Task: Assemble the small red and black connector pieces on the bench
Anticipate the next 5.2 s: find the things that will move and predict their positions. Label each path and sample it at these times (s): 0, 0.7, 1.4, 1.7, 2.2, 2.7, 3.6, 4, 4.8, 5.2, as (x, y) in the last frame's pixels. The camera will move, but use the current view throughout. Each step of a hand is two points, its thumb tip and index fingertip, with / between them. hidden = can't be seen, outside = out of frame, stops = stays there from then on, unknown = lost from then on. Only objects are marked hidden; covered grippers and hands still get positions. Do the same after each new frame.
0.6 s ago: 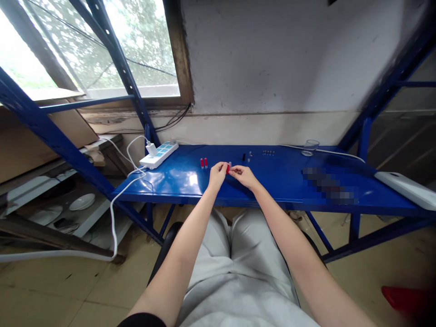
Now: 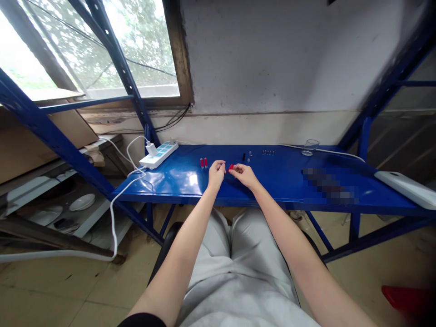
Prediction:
red connector piece: (231, 167) (248, 160) (247, 161) stops
left hand: (224, 164)/(225, 163) (224, 165)/(227, 166) (224, 165)/(227, 166) (224, 165)/(227, 166) (224, 166)/(227, 166) (224, 166)/(228, 167) (211, 162)/(213, 163) (203, 164)/(204, 164) (204, 164)/(206, 164) (206, 163)/(209, 164)
right hand: (229, 171)/(232, 172) (246, 164)/(248, 164) (245, 163)/(248, 164) (243, 163)/(246, 163) (243, 162)/(245, 162) (248, 164)/(249, 163) (247, 163)/(250, 164) (249, 167)/(253, 166) (214, 168)/(215, 167) (223, 167)/(221, 166)

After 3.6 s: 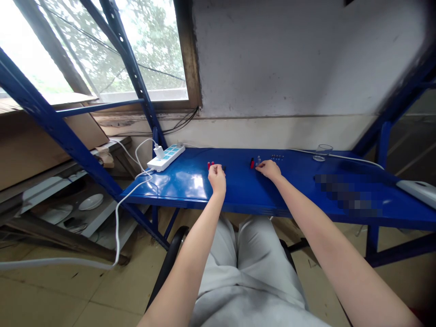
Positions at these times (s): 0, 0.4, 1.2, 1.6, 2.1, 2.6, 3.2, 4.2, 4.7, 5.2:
black connector piece: (224, 169) (224, 169) (222, 171) (229, 170) (235, 171) (242, 169) (245, 170) (243, 169) (241, 168) (240, 168)
left hand: (220, 166)/(222, 167) (211, 168)/(212, 168) (212, 168)/(214, 168) (215, 168)/(217, 168) (233, 165)/(232, 164) (238, 167)/(236, 177) (242, 168)/(239, 175) (239, 168)/(236, 178) (236, 165)/(235, 174) (235, 167)/(235, 167)
right hand: (256, 168)/(258, 169) (258, 172)/(262, 171) (222, 173)/(223, 171) (231, 171)/(228, 171) (237, 173)/(236, 174) (247, 166)/(245, 166) (249, 164)/(248, 165) (248, 165)/(248, 164) (246, 165)/(247, 164) (245, 165)/(248, 174)

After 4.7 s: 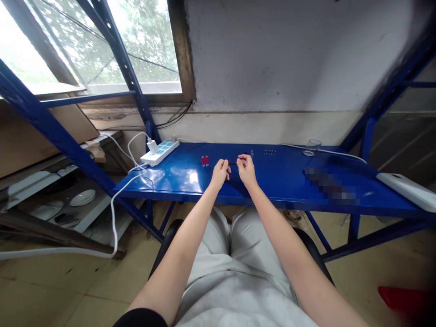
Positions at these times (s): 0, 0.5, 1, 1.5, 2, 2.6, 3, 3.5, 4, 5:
black connector piece: (233, 162) (232, 161) (230, 161) (228, 162) (229, 162) (226, 162) (229, 162) (223, 160) (228, 165) (235, 160)
left hand: (228, 159)/(228, 167) (228, 161)/(228, 161) (226, 160)/(226, 165) (223, 160)/(221, 168) (224, 160)/(225, 164) (220, 159)/(221, 166) (224, 160)/(226, 165) (217, 159)/(219, 163) (227, 160)/(227, 163) (228, 162)/(227, 162)
right hand: (238, 159)/(239, 158) (237, 158)/(240, 168) (237, 159)/(239, 167) (234, 160)/(237, 168) (237, 159)/(236, 167) (233, 162)/(232, 162) (237, 159)/(235, 162) (239, 159)/(236, 160) (229, 165)/(228, 165) (232, 163)/(234, 166)

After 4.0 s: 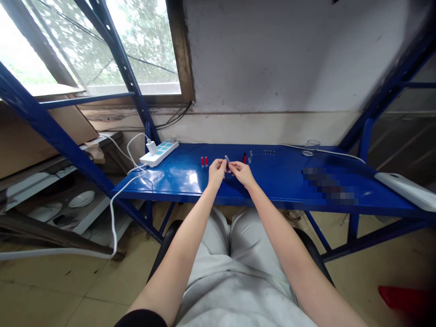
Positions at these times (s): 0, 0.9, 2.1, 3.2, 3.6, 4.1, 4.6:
black connector piece: (227, 165) (234, 161) (247, 162) stops
left hand: (226, 160)/(226, 164) (227, 163)/(227, 163) (228, 164)/(228, 166) (227, 164)/(227, 167) (226, 164)/(227, 167) (225, 167)/(227, 164) (213, 168)/(204, 154)
right hand: (228, 165)/(227, 165) (232, 164)/(234, 166) (246, 164)/(248, 166) (250, 165)/(251, 166) (249, 165)/(251, 166) (251, 169)/(253, 167) (231, 165)/(230, 166)

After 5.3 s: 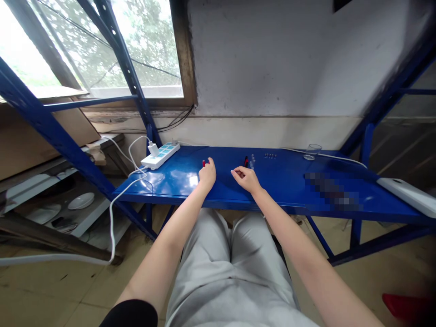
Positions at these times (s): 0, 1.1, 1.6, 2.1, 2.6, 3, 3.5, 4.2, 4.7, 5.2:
red connector piece: (208, 163) (229, 167) (230, 167) (228, 167) (227, 167) (225, 168) (230, 173) (233, 173) (237, 168) (241, 168)
left hand: (210, 168)/(209, 158) (226, 165)/(227, 165) (227, 166)/(229, 166) (225, 165)/(226, 165) (224, 163)/(226, 166) (221, 162)/(222, 167) (229, 166)/(229, 169) (232, 169)/(232, 170) (216, 164)/(218, 166) (219, 167)/(221, 170)
right hand: (232, 172)/(233, 175) (237, 167)/(235, 171) (237, 168)/(237, 173) (237, 169)/(237, 167) (235, 170)/(235, 170) (238, 169)/(239, 171) (233, 173)/(232, 174) (231, 175)/(232, 177) (235, 171)/(236, 172) (240, 171)/(241, 173)

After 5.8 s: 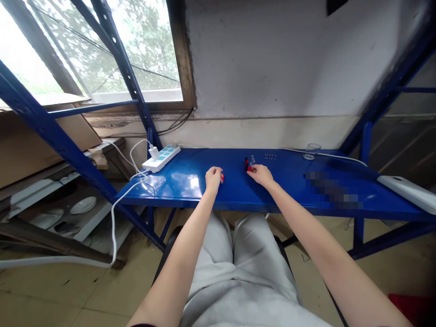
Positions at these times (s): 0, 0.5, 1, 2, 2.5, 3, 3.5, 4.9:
red connector piece: (222, 178) (222, 178) (222, 178) (222, 178) (222, 178) (224, 167) (229, 167) (224, 170)
left hand: (220, 169)/(222, 171) (220, 170)/(222, 171) (219, 170)/(222, 171) (215, 168)/(216, 169) (209, 166)/(212, 169) (215, 164)/(214, 163) (228, 167)/(227, 165) (222, 165)/(222, 169)
right hand: (249, 173)/(250, 174) (247, 172)/(248, 173) (252, 173)/(254, 173) (247, 171)/(248, 174) (218, 179)/(225, 178) (228, 168)/(228, 168) (232, 167)/(232, 166) (236, 164)/(236, 164)

